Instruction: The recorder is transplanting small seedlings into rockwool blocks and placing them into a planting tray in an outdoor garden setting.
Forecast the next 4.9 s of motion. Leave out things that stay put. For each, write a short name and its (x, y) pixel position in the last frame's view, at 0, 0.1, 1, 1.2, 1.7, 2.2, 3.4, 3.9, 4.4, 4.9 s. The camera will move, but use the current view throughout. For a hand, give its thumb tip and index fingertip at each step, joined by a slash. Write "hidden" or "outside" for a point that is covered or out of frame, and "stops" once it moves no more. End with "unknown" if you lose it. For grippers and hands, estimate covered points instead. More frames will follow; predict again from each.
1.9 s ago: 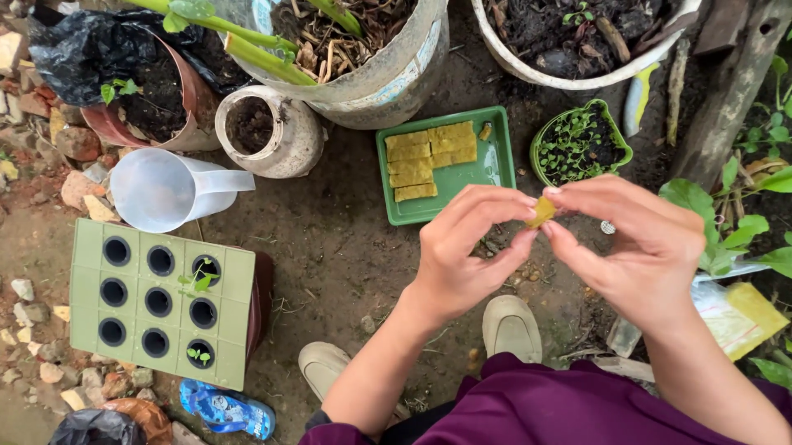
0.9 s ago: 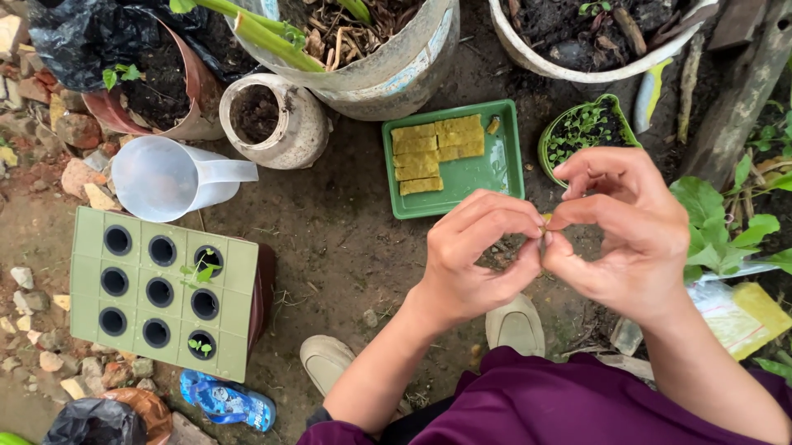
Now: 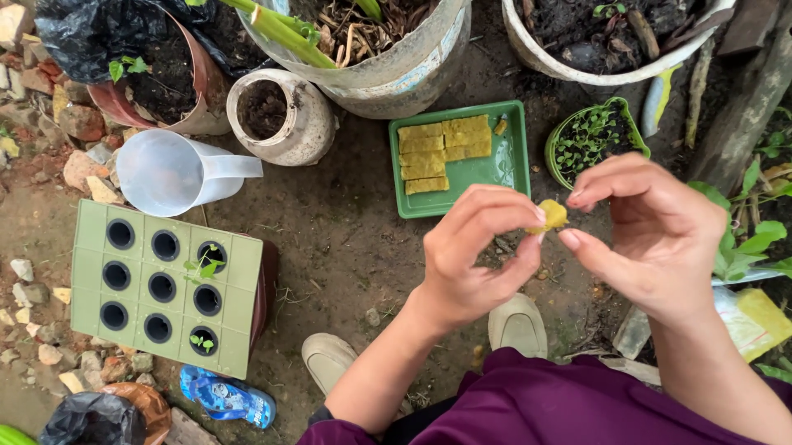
small yellow rockwool cube: (551, 215) (554, 213) (550, 201) (550, 202) (548, 208) (549, 213) (564, 194) (568, 197) (571, 203) (573, 202)
left hand: (536, 238)/(538, 219) (541, 238)/(545, 226) (543, 232)/(547, 208) (541, 235)/(551, 209) (540, 231)/(545, 215) (536, 236)/(540, 217) (546, 211)/(555, 196) (556, 216)/(555, 190) (558, 222)/(561, 201) (565, 225)/(563, 192)
right hand: (567, 240)/(586, 201) (565, 237)/(575, 203) (561, 234)/(571, 207) (561, 232)/(568, 207) (560, 234)/(567, 212) (557, 241)/(560, 215) (576, 214)/(589, 178) (580, 215)/(591, 194) (575, 226)/(590, 204) (580, 223)/(597, 201)

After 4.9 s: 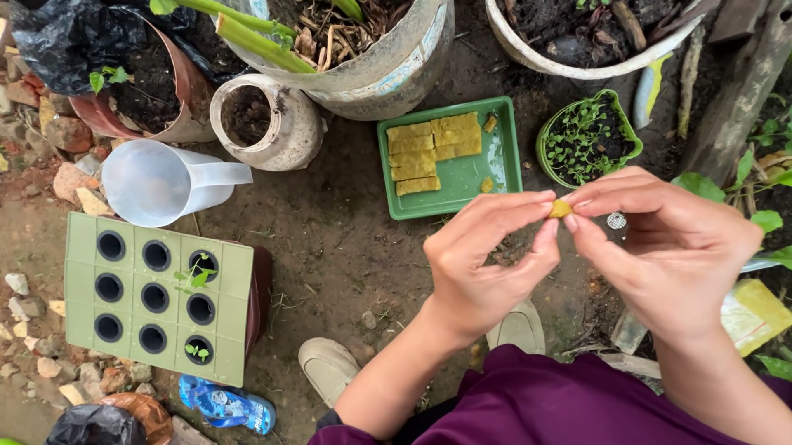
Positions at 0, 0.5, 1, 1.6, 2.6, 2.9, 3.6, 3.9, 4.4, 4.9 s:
small yellow rockwool cube: (559, 209) (556, 201) (559, 201) (555, 210) (548, 210) (549, 211) (536, 213) (523, 209) stops
left hand: (552, 234)/(548, 202) (543, 227)/(544, 197) (552, 221)/(549, 197) (541, 226)/(543, 209) (542, 232)/(543, 209) (535, 227)/(540, 207) (533, 224)/(551, 194) (521, 222)/(532, 199) (520, 212)/(521, 188) (518, 218)/(521, 191)
right hand: (569, 230)/(585, 208) (561, 231)/(575, 201) (565, 221)/(576, 197) (576, 226)/(584, 199) (568, 226)/(571, 194) (566, 229)/(578, 191) (591, 209)/(594, 178) (690, 125)/(696, 115) (593, 151)/(587, 134) (582, 135)/(582, 130)

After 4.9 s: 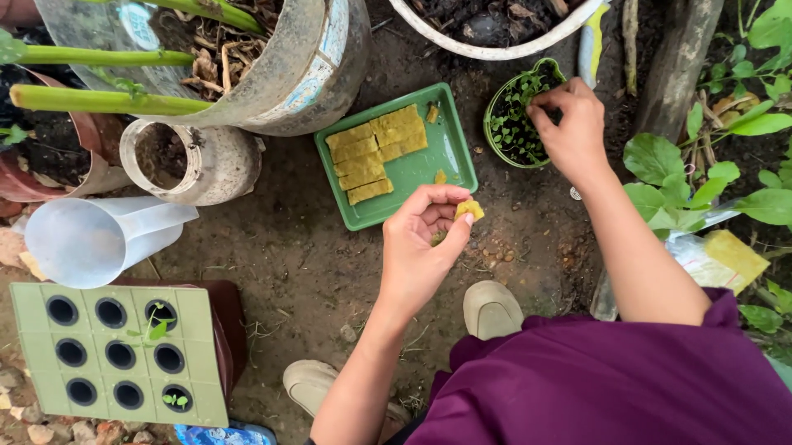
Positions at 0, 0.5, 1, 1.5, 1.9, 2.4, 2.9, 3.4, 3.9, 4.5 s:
small yellow rockwool cube: (469, 211) (469, 208) (466, 206) (483, 197) (486, 214) (497, 218) (500, 220) (497, 212) (501, 229) (497, 218)
small green seedling: hidden hidden (556, 86) (553, 173) (527, 174) (530, 174) (545, 182) (543, 182) (544, 185) (547, 196)
left hand: (469, 224)/(467, 196) (470, 222)/(463, 201) (466, 220)/(458, 198) (481, 214)/(474, 183) (483, 230)/(472, 202) (505, 248)/(480, 207) (494, 239)/(487, 215) (495, 242)/(491, 225) (497, 243)/(479, 241) (505, 244)/(485, 203)
right hand: (535, 111)/(535, 106) (532, 110)/(539, 104) (552, 97)/(555, 89) (534, 199)/(552, 171) (520, 205)/(544, 174) (522, 205)/(561, 155) (519, 212)/(569, 163) (518, 214)/(563, 164) (522, 217)/(563, 168) (522, 224)/(572, 176)

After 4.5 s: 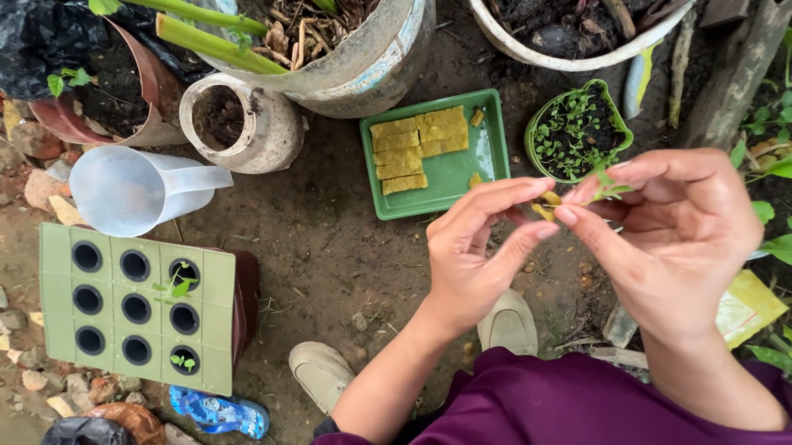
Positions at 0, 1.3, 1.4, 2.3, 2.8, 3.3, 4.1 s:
small yellow rockwool cube: (547, 206) (553, 213) (550, 214) (551, 214) (547, 218) (554, 217) (547, 227)
small green seedling: (600, 189) (606, 194) (602, 198) (605, 214) (606, 217) (614, 225) (604, 222)
left hand: (552, 232)/(541, 189) (538, 233)/(543, 208) (535, 230)/(541, 203) (542, 237)/(548, 202) (547, 246)/(553, 202) (547, 240)/(553, 225) (544, 242)/(532, 215)
right hand: (569, 216)/(627, 173) (574, 222)/(637, 168) (568, 227)/(627, 169) (567, 229)/(615, 174) (572, 221)/(631, 172) (577, 228)/(630, 170) (583, 232)/(614, 188)

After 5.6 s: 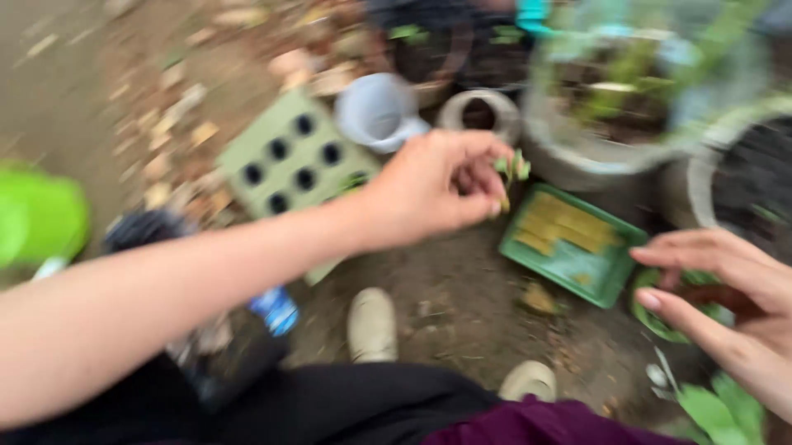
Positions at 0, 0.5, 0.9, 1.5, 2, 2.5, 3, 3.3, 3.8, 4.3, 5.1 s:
small yellow rockwool cube: (504, 201) (302, 148) (354, 169) hidden hidden hidden hidden hidden hidden hidden hidden
small green seedling: (514, 167) hidden hidden hidden hidden hidden hidden hidden hidden hidden (288, 197)
left hand: (488, 205)/(513, 171) (312, 145)/(320, 139) (347, 170)/(350, 168) (358, 173)/(365, 172) (334, 152)/(335, 141) (329, 160)/(338, 137) (286, 198)/(284, 177) (287, 202)/(293, 178) (290, 200)/(287, 151) (294, 203)/(299, 156) (270, 200)/(284, 178)
right hand: (645, 305)/(639, 261) (471, 249)/(464, 212) (440, 232)/(435, 205) (422, 222)/(420, 207) (420, 223)/(418, 209) (414, 224)/(410, 205) (412, 223)/(408, 202) (414, 225)/(408, 202) (411, 223)/(406, 174) (405, 223)/(399, 169) (407, 216)/(395, 161)

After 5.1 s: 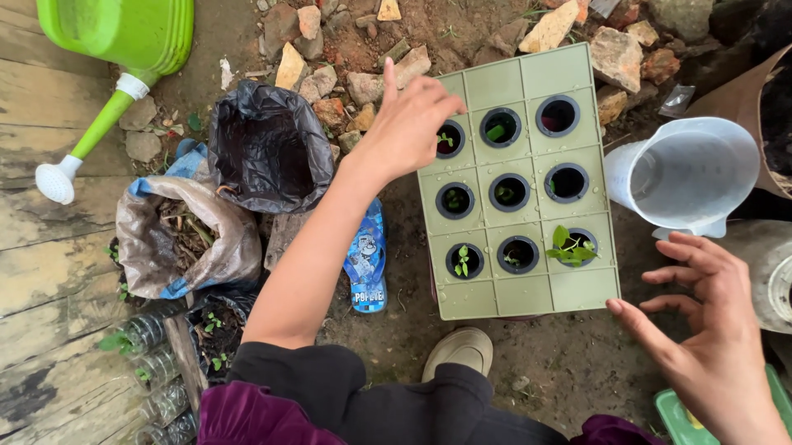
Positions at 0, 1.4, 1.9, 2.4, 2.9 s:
left hand: (422, 129)/(458, 110) (432, 126)/(439, 134) (435, 122)/(438, 125) (430, 123)/(434, 125) (434, 131)/(427, 140)
right hand: (619, 318)/(673, 247) (617, 310)/(661, 259) (609, 318)/(649, 268) stops

